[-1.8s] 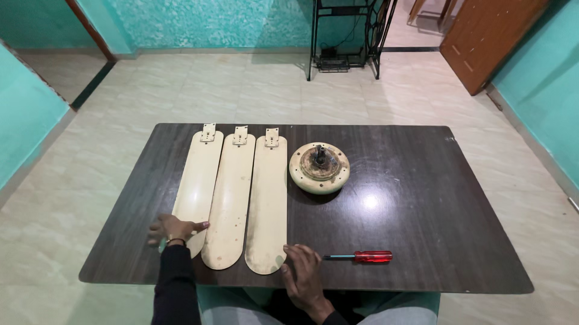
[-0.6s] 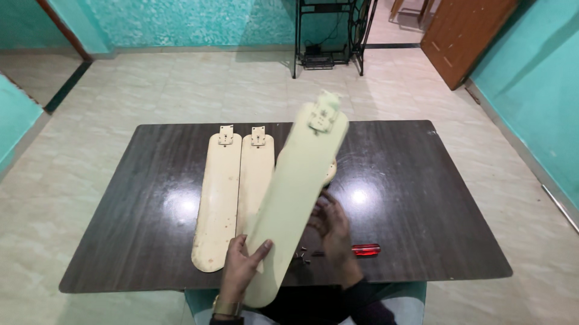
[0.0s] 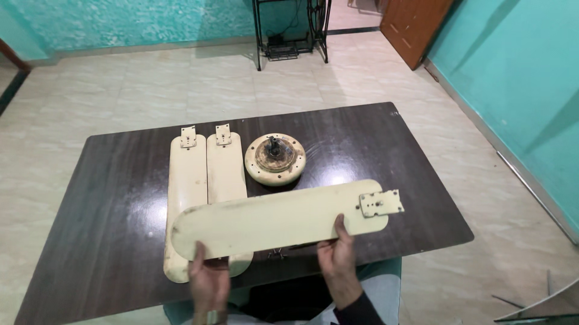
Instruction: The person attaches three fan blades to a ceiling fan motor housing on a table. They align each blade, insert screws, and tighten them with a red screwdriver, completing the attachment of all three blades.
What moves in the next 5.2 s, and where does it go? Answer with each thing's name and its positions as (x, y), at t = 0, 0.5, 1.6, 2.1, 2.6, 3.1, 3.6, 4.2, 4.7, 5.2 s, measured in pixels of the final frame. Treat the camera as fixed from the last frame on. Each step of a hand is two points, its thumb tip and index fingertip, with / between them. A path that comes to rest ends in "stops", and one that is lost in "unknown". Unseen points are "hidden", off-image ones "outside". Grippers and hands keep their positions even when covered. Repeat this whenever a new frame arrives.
cream fan blade with metal bracket: (282, 219) (271, 218) (270, 250) (270, 254) (271, 253) (260, 225) (245, 232) (182, 251) (165, 234) (168, 225)
left hand: (197, 243)/(200, 229) (188, 244)/(196, 230) (189, 255)/(209, 224) (189, 257)/(213, 224) (188, 257)/(212, 224) (191, 257)/(204, 239) (221, 253)/(224, 242) (221, 232)/(218, 221) (210, 213)/(203, 206) (210, 210)/(205, 204)
right hand: (341, 215)/(338, 205) (375, 211)/(360, 194) (377, 217)/(354, 192) (378, 219)/(358, 194) (377, 217)/(357, 193) (364, 214)/(356, 206) (339, 214)/(333, 207) (303, 223)/(299, 214) (277, 183)/(294, 154) (276, 189)/(290, 158)

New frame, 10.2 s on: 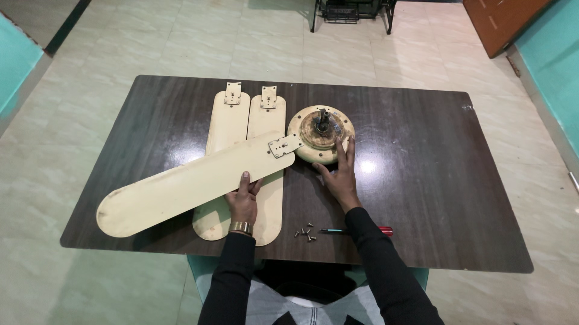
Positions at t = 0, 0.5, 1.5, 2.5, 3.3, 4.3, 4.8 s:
small metal screw: hidden hidden (322, 179) (299, 144) stops
right hand: (314, 166)/(338, 136) (318, 185)/(325, 166) (329, 183)/(324, 177) (301, 145)/(300, 144) (296, 149)/(298, 142) (299, 144)/(302, 141) (299, 145)/(297, 142)

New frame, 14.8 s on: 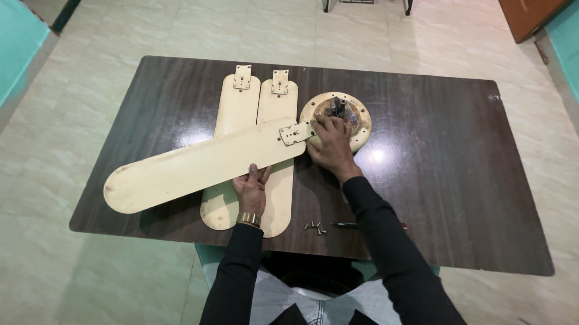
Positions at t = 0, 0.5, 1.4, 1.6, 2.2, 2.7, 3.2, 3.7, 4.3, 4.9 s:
red-handled screwdriver: (358, 225) (358, 225) (358, 225) (358, 225) (370, 230) (403, 178) (322, 115) (313, 110) (300, 110) (307, 108)
left hand: (252, 162)/(253, 157) (252, 162)/(251, 155) (254, 163)/(255, 158) (253, 162)/(255, 157) (281, 183)/(281, 180) (296, 189)/(299, 179) (288, 187)/(287, 166) (287, 182)/(285, 164) (258, 155)/(265, 160) (258, 161)/(266, 158)
right hand: (308, 144)/(313, 121) (314, 146)/(317, 114) (311, 150)/(316, 118) (329, 175)/(335, 153) (378, 233)/(381, 220) (413, 175)/(440, 162) (328, 110)/(344, 90) (323, 106)/(333, 83) (315, 109)/(321, 84) (317, 110)/(325, 84)

